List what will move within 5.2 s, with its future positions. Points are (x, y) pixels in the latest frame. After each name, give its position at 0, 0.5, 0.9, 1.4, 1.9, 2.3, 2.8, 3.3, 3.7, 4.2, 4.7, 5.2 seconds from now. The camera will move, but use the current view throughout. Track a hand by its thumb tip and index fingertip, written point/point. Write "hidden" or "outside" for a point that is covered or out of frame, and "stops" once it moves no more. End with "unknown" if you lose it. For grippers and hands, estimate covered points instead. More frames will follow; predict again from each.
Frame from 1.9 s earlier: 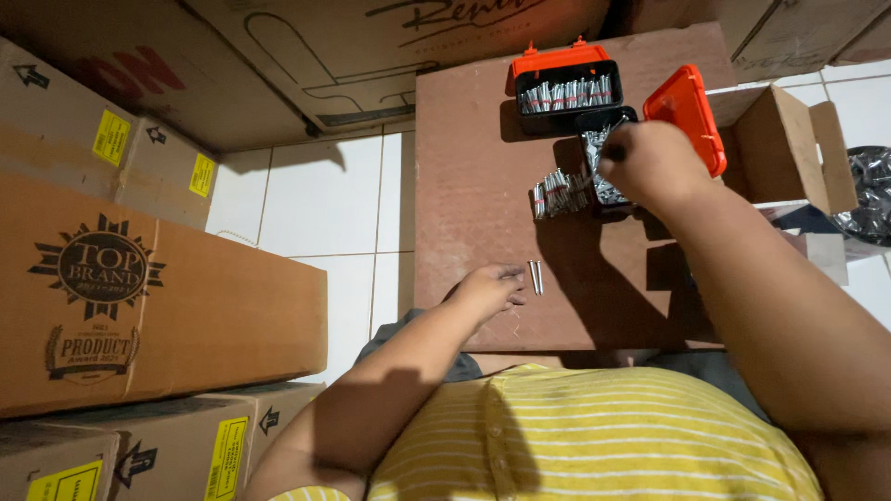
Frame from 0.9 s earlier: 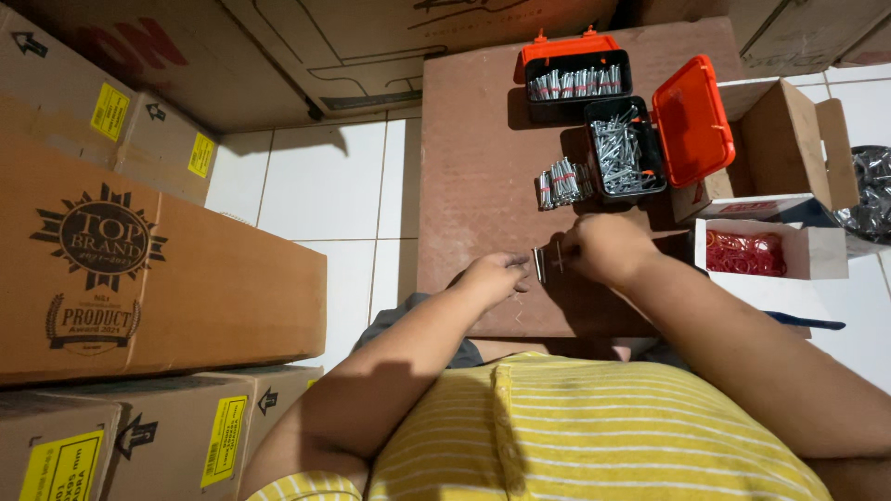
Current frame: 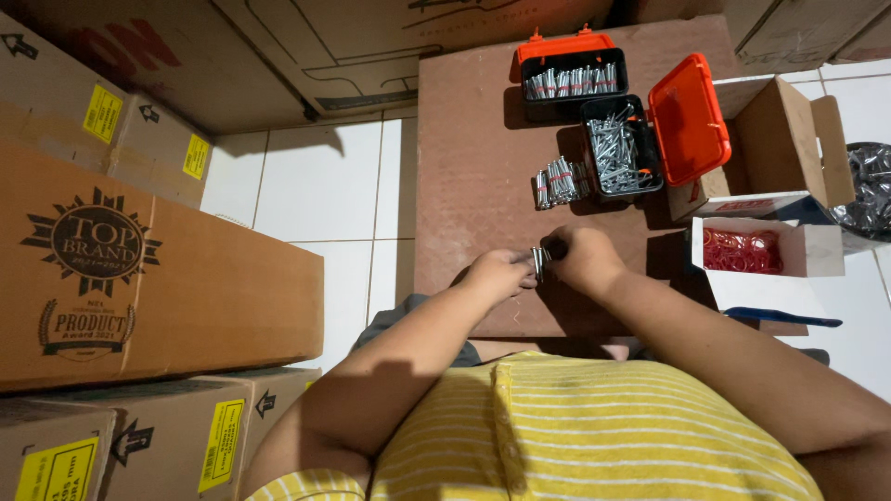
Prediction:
right hand: (550, 263)/(549, 242) (552, 244)/(550, 236) (606, 161)/(595, 144) (605, 158)/(596, 148) (619, 153)/(611, 138) (594, 196)/(597, 184) (568, 269)/(570, 262) (567, 263)/(566, 250) (561, 264)/(567, 253) (583, 221)/(585, 210) (617, 165)/(605, 166) (632, 171)/(634, 175)

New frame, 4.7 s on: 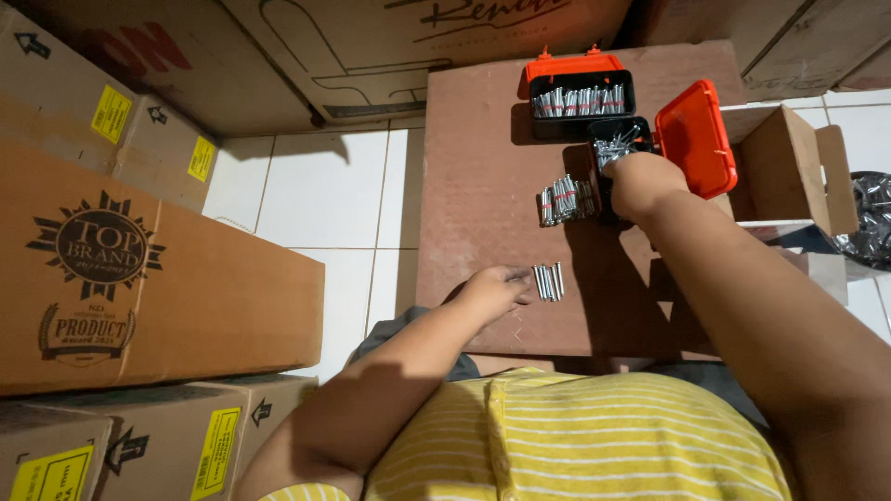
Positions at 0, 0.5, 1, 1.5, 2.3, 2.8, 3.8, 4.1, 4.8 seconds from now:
right hand: (625, 186)/(613, 186) (640, 192)/(641, 195) (565, 272)/(563, 272) (547, 283)/(551, 274) (640, 198)/(643, 185) (628, 179)/(635, 187) (623, 174)/(626, 170) (575, 257)/(578, 257) (570, 282)/(572, 275)

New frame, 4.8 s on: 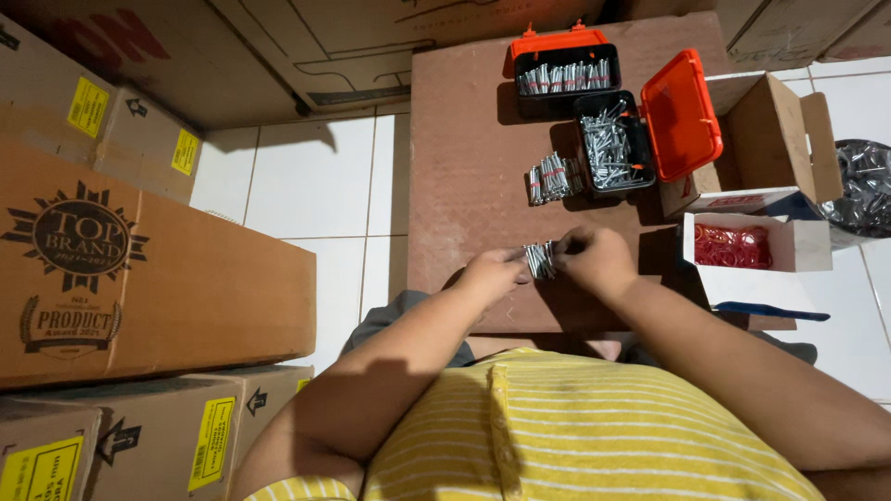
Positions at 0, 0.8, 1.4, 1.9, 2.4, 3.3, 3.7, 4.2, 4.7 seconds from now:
bunch of silver nails: (540, 260) (537, 254) (533, 256) (521, 237) (508, 245) (523, 273) (535, 294) (533, 289) (538, 266)
left hand: (529, 262)/(526, 249) (537, 263)/(530, 254) (534, 266)/(532, 256) (532, 234)/(536, 230) (520, 242)/(524, 233) (542, 272)/(530, 278) (541, 311)/(538, 313) (541, 305)/(539, 309) (528, 285)/(523, 282)
right hand: (557, 259)/(559, 252) (537, 265)/(542, 256) (533, 269)/(536, 258) (532, 252)/(530, 237) (514, 281)/(514, 262) (526, 300)/(517, 246) (539, 308)/(530, 287) (530, 296)/(534, 279) (537, 273)/(534, 260)

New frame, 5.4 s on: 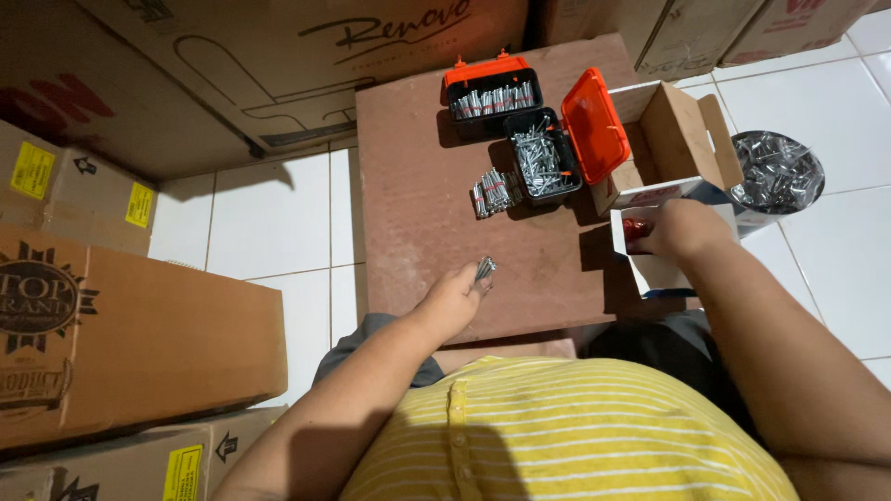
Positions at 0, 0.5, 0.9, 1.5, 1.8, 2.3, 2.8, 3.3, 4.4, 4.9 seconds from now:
left hand: (486, 280)/(481, 284) (488, 284)/(480, 288) (494, 283)/(498, 290) (500, 282)/(503, 288) (501, 280)/(496, 288) (487, 269)/(492, 279) (498, 279)/(497, 285) (490, 285)/(494, 291) (488, 305)/(489, 295) (493, 293)/(493, 294)
right hand: (632, 246)/(626, 221) (667, 226)/(658, 225) (618, 224)/(612, 224) (517, 267)/(516, 266) (526, 265)/(526, 266) (486, 317)/(476, 248) (485, 302)/(480, 256) (513, 264)/(500, 248) (491, 297)/(483, 284) (488, 290)/(482, 273)

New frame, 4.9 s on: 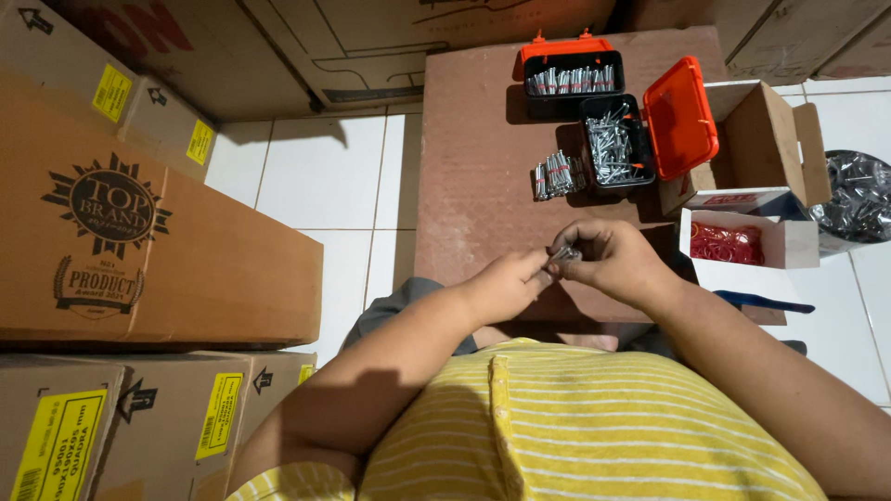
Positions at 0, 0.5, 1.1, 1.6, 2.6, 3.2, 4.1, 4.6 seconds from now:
bunch of silver nails: (562, 257) (534, 233) (552, 241) (568, 251) (551, 244) (548, 249) (531, 230) (556, 253)
left hand: (554, 272)/(553, 274) (540, 245)/(539, 260) (529, 257)/(536, 233) (539, 267)/(542, 260) (547, 251)/(554, 259) (566, 259)/(551, 269) (541, 242)/(545, 248) (530, 262)/(542, 253)
right hand: (552, 268)/(549, 251) (563, 254)/(575, 263) (569, 253)/(557, 213) (552, 262)/(548, 245) (544, 279)/(551, 210) (548, 262)/(547, 223) (606, 237)/(615, 251) (563, 272)/(564, 232)

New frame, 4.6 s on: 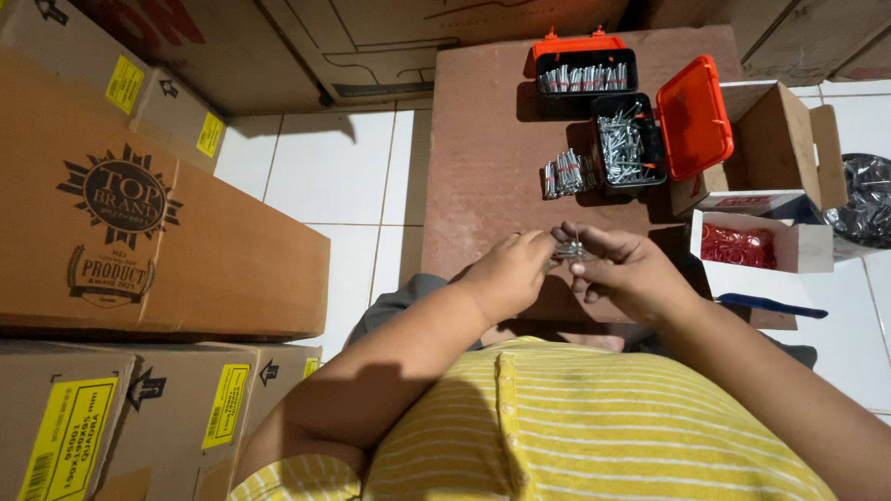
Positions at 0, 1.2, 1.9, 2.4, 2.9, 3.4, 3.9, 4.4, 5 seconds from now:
bunch of silver nails: (567, 252) (547, 229) (566, 249) (557, 238) (545, 226) (559, 231) (571, 253) (552, 228) (550, 228)
red rubber band: (574, 248) (549, 235) (573, 248) (561, 245) (545, 230) (579, 235) (569, 242) (559, 248) (568, 238)
left hand: (540, 261)/(552, 252) (556, 238)/(557, 246) (550, 258)/(548, 255) (553, 247)/(558, 254) (551, 236)/(556, 241) (549, 240)/(555, 234) (553, 264)/(550, 260) (559, 235)/(565, 243) (556, 237)/(561, 238)
right hand: (574, 272)/(576, 231) (570, 286)/(598, 304) (568, 267)/(572, 231) (584, 251)/(578, 244) (568, 282)/(584, 294) (593, 258)/(577, 222) (566, 266)/(563, 239) (572, 269)/(564, 270) (603, 222)/(606, 248)

